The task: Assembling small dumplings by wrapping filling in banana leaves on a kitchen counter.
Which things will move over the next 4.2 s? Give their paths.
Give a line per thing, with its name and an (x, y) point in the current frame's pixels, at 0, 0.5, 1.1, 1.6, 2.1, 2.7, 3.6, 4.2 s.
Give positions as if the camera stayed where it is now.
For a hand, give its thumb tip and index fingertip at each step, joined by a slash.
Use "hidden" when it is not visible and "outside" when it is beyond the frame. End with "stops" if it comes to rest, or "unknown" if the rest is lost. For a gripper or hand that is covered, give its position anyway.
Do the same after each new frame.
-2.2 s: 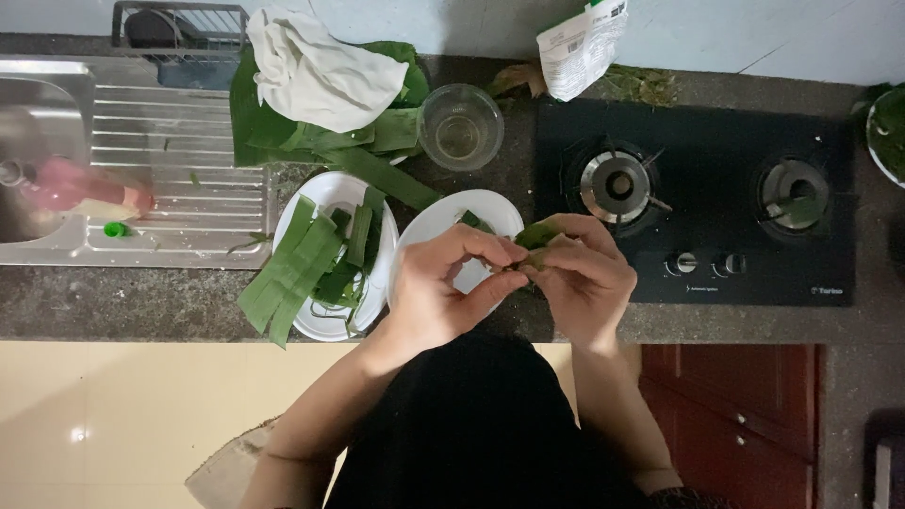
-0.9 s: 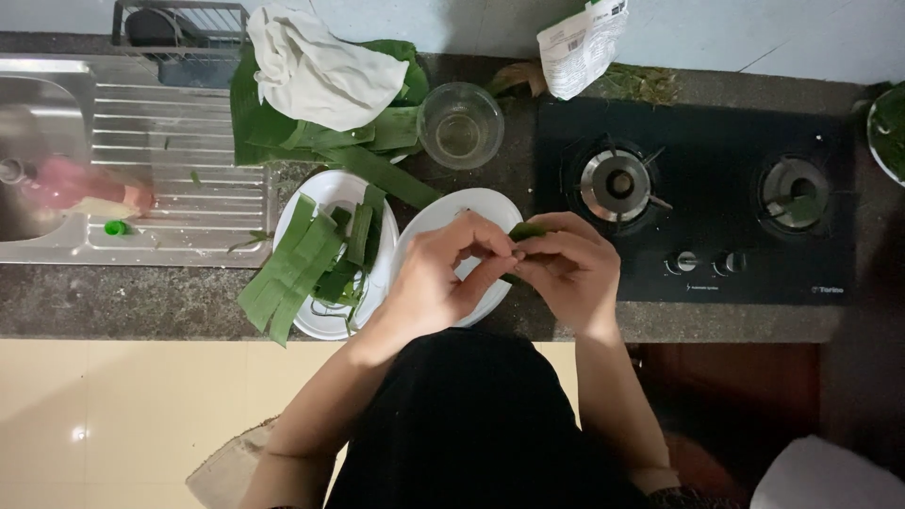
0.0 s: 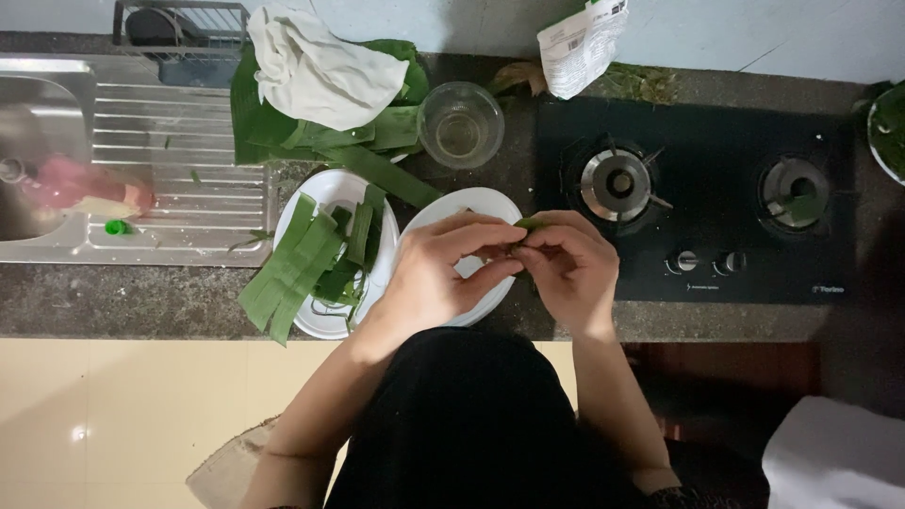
banana leaf dumpling: (523, 238) (522, 236) (520, 235) (516, 251) (518, 259) (517, 258) (526, 248) (525, 246)
left hand: (518, 260)/(524, 234) (508, 247)/(522, 230) (499, 236)/(523, 231) (504, 244)/(502, 245) (509, 246)/(502, 247) (511, 252)/(498, 244) (514, 247)/(504, 244) (511, 237)/(506, 250)

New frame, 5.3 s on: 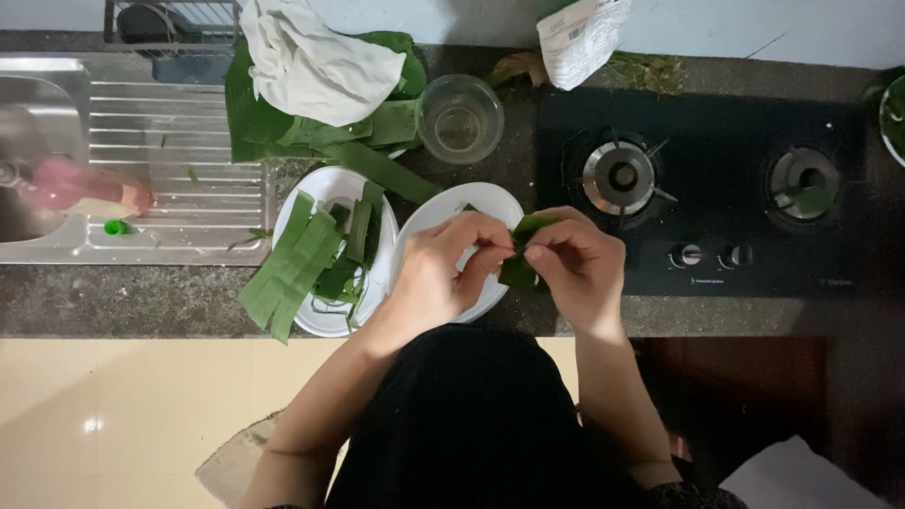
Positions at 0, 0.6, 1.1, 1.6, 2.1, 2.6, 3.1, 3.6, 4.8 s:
banana leaf dumpling: (522, 250) (545, 280) (540, 277) (528, 285) (523, 284) (526, 276) (520, 250) stops
left hand: (506, 244)/(513, 247) (539, 309)/(534, 273) (529, 284)/(533, 280) (512, 273)/(516, 294) (503, 269)/(513, 285) (508, 260)/(510, 280) (513, 248)/(514, 236) (530, 277)/(531, 254) (519, 255)/(513, 252)
right hand: (531, 235)/(531, 249) (545, 284)/(552, 286) (531, 279)/(542, 284) (529, 284)/(544, 292) (533, 274)/(545, 285) (548, 270)/(551, 284) (511, 270)/(536, 233) (516, 252)/(546, 214) (525, 267)/(529, 264)

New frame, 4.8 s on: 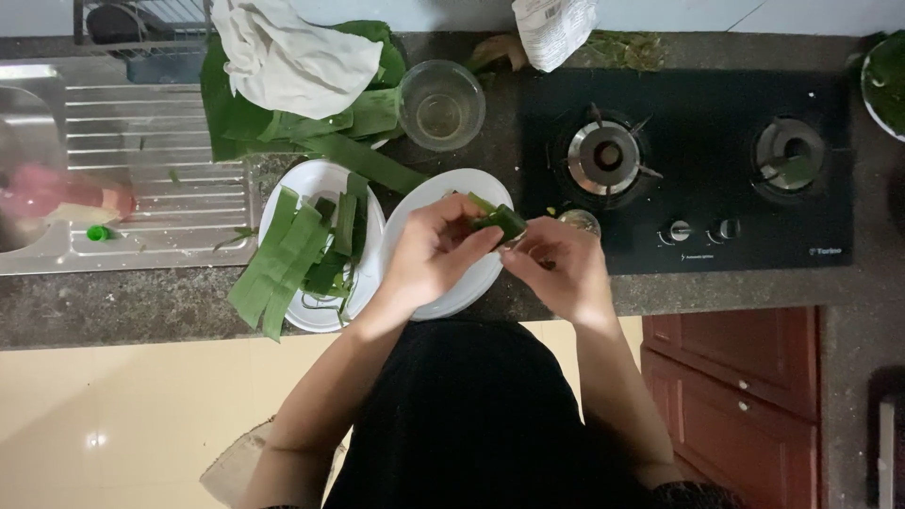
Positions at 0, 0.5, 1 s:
banana leaf dumpling: (498, 222) (486, 213) (444, 187)
left hand: (500, 232)/(494, 229) (498, 216)/(495, 213) (445, 188)/(446, 188)
right hand: (508, 245)/(512, 242) (507, 239)/(505, 245) (565, 230)/(560, 228)

